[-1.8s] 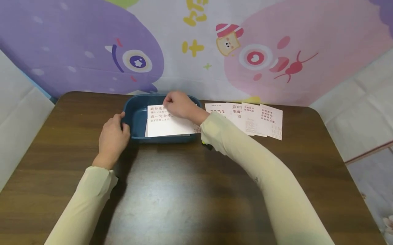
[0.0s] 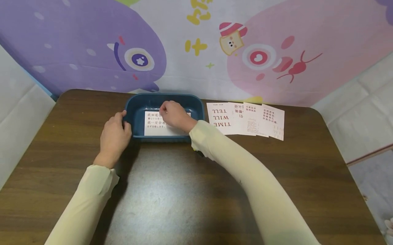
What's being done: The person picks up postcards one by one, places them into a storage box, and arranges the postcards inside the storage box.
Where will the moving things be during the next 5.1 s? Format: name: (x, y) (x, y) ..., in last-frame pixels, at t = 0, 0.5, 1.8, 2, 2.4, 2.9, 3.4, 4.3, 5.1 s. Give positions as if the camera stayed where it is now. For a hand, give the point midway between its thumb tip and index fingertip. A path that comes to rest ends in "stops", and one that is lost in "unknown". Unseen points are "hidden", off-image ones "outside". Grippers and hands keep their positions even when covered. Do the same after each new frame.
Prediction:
right hand: (161, 112) (162, 114) (164, 119) (164, 119) (164, 119) (165, 117) (170, 113) (185, 102) (204, 101)

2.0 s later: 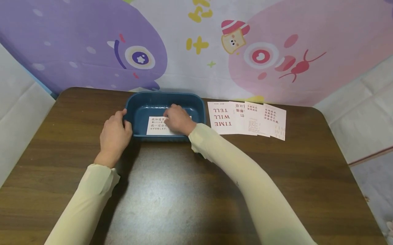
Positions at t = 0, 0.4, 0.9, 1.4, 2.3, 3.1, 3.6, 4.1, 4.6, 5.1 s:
right hand: (165, 118) (165, 118) (166, 116) (170, 112) (186, 101) (205, 100) (220, 101) (234, 101) (245, 101) (254, 103)

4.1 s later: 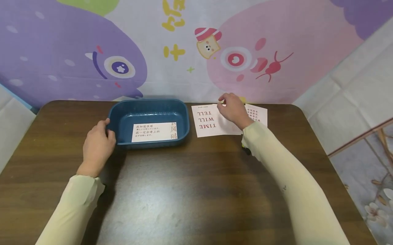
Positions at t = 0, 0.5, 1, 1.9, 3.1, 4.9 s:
right hand: (216, 103) (226, 102) (235, 104) (250, 109) (261, 123) unknown

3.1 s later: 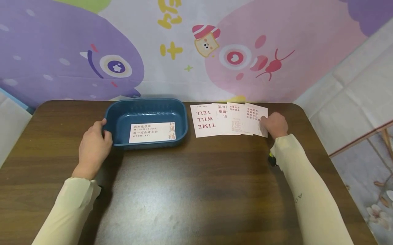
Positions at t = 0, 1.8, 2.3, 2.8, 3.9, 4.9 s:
white postcard with four bold red Chinese text lines: (257, 120) hidden (257, 117) (247, 121) (215, 122) (199, 121)

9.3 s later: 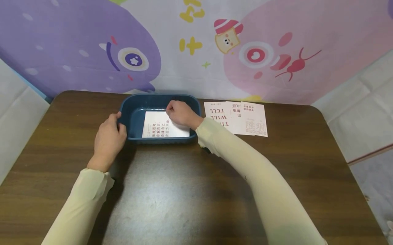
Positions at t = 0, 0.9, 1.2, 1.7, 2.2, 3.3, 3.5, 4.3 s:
right hand: (167, 111) (167, 117) (168, 118) (168, 122) (168, 121) (175, 110) (180, 109) (199, 104)

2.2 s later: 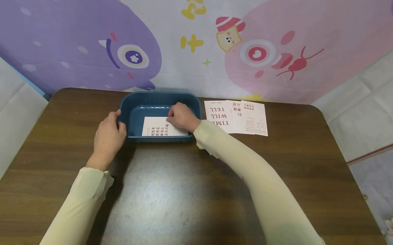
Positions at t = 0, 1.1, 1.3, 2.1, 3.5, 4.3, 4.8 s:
right hand: (168, 120) (176, 109) (180, 107) (200, 102) (238, 109) (256, 116) (259, 123)

